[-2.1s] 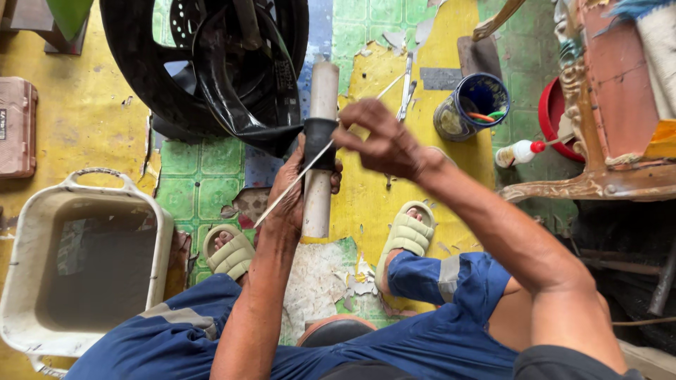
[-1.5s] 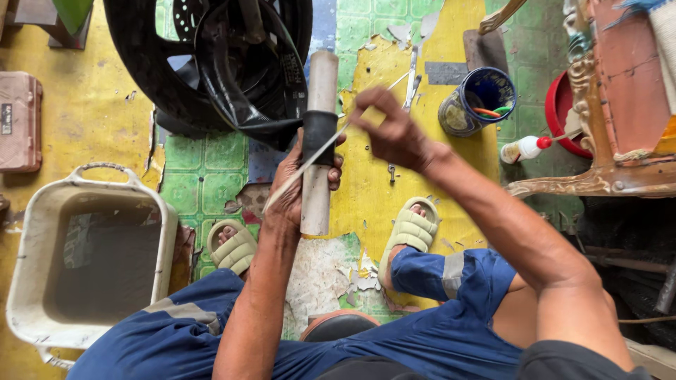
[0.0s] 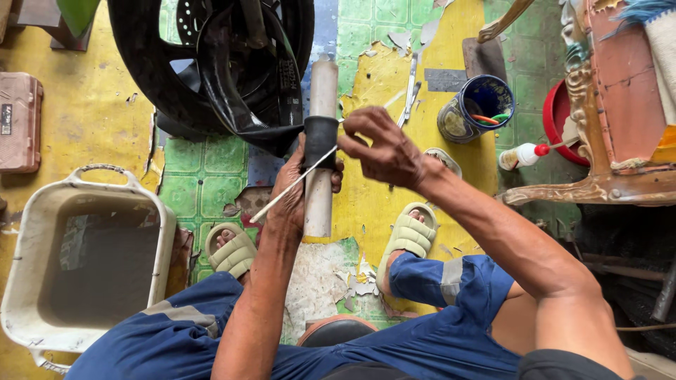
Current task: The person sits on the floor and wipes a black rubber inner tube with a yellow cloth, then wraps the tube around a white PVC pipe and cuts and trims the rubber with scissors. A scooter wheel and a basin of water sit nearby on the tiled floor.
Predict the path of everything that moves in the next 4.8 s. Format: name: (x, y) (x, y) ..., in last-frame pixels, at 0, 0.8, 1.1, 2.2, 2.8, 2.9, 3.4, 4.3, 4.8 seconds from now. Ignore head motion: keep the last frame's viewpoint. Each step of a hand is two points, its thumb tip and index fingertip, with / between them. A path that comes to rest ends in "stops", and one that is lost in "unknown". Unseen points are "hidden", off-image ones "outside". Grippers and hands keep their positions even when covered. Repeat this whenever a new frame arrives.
thin metal hacksaw blade: (334, 150) (335, 155) (335, 157) (342, 124) (338, 132) (330, 148) (329, 150) (339, 142) (331, 148)

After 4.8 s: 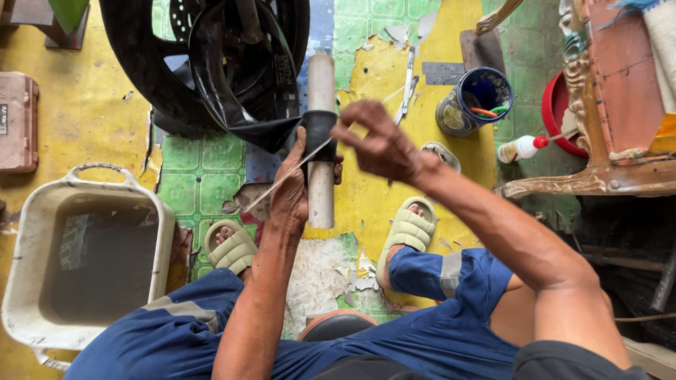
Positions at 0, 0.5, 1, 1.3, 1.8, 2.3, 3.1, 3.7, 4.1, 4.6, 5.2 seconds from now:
thin metal hacksaw blade: (328, 141) (324, 147) (335, 130) (331, 139) (344, 120) (340, 129) (330, 145) (330, 151) (336, 136) (348, 124) (339, 128)

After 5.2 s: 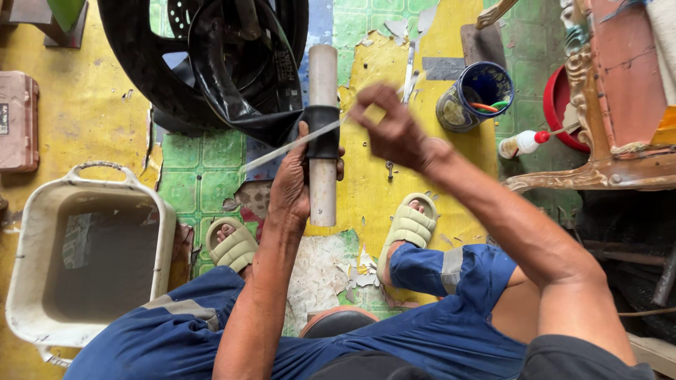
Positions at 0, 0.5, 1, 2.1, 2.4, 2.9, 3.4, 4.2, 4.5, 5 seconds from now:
white PVC pipe: (322, 167) (324, 169) (323, 168) (317, 165) (319, 151) (312, 143) (312, 150) (308, 149) (314, 149) (315, 150)
thin metal hacksaw blade: (338, 123) (350, 110) (342, 122) (326, 143) (321, 135) (341, 98) (331, 118) (320, 125) (319, 128) (332, 104)
left hand: (299, 126)/(327, 134) (301, 126)/(329, 133) (300, 126)/(330, 133) (296, 124)/(330, 130) (299, 108)/(332, 116) (294, 98)/(328, 103) (294, 104)/(328, 112) (291, 104)/(324, 110) (295, 105)/(324, 110) (300, 109)/(328, 113)
right hand: (372, 122)/(353, 115) (370, 120)/(353, 111) (368, 120)/(352, 114) (364, 125)/(348, 121) (364, 110)/(347, 107) (364, 101)/(350, 97) (364, 107)/(346, 100) (357, 106)/(347, 105) (354, 105)/(342, 107) (357, 100)/(343, 100)

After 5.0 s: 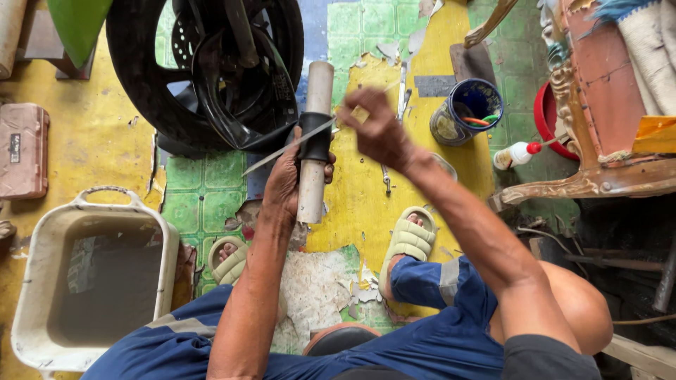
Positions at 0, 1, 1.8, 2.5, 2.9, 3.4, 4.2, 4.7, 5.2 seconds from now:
thin metal hacksaw blade: (326, 126) (319, 146) (319, 149) (337, 128) (317, 155) (317, 158) (326, 136) stops
right hand: (350, 121)/(337, 122) (354, 129)/(340, 125) (350, 135)/(336, 130) (355, 131)/(337, 129) (354, 134)/(339, 130) (354, 134)/(337, 130) (344, 134)/(335, 131) (346, 133)/(334, 126) (350, 133)/(334, 124)

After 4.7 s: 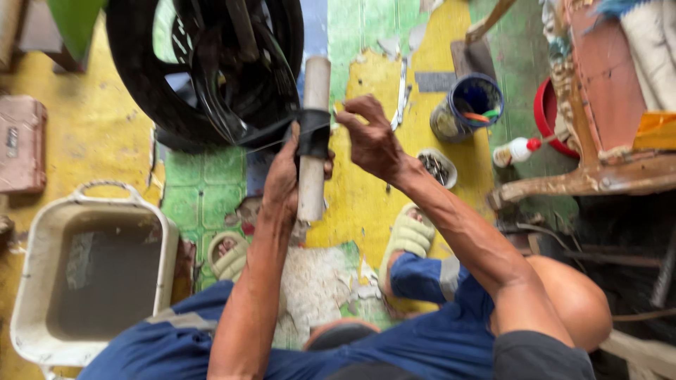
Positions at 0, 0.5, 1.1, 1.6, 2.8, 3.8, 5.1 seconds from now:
thin metal hacksaw blade: (325, 126) (326, 129) (313, 147) (312, 150) (332, 129) (328, 126) (324, 120)
right hand: (348, 127)/(337, 120) (352, 127)/(336, 117) (343, 135)/(329, 132) (349, 132)/(335, 128) (350, 133)/(337, 130) (351, 131)/(339, 124) (356, 118)/(352, 114)

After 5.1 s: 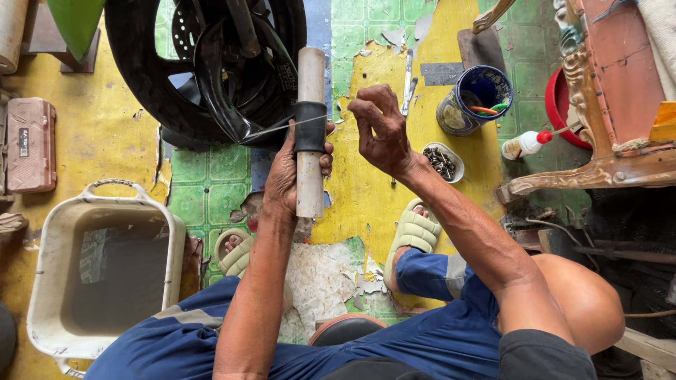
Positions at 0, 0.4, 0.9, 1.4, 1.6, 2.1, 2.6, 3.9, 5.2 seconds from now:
thin metal hacksaw blade: (325, 116) (327, 128) (335, 121) (325, 145) (333, 131) (336, 133) (326, 144) (320, 114) (319, 99)
left hand: (289, 121)/(328, 126) (291, 124)/(323, 126) (295, 129)/(327, 133) (294, 132)/(323, 134) (297, 132)/(328, 137) (297, 135)/(325, 137) (299, 133)/(332, 138) (285, 127)/(316, 147) (295, 139)/(310, 142)
right hand: (358, 112)/(353, 109) (348, 123)/(341, 123) (356, 125)/(344, 120) (358, 133)/(345, 128) (358, 130)/(344, 126) (358, 133)/(344, 127) (355, 123)/(346, 122) (330, 149)/(339, 127) (323, 151)/(329, 127)

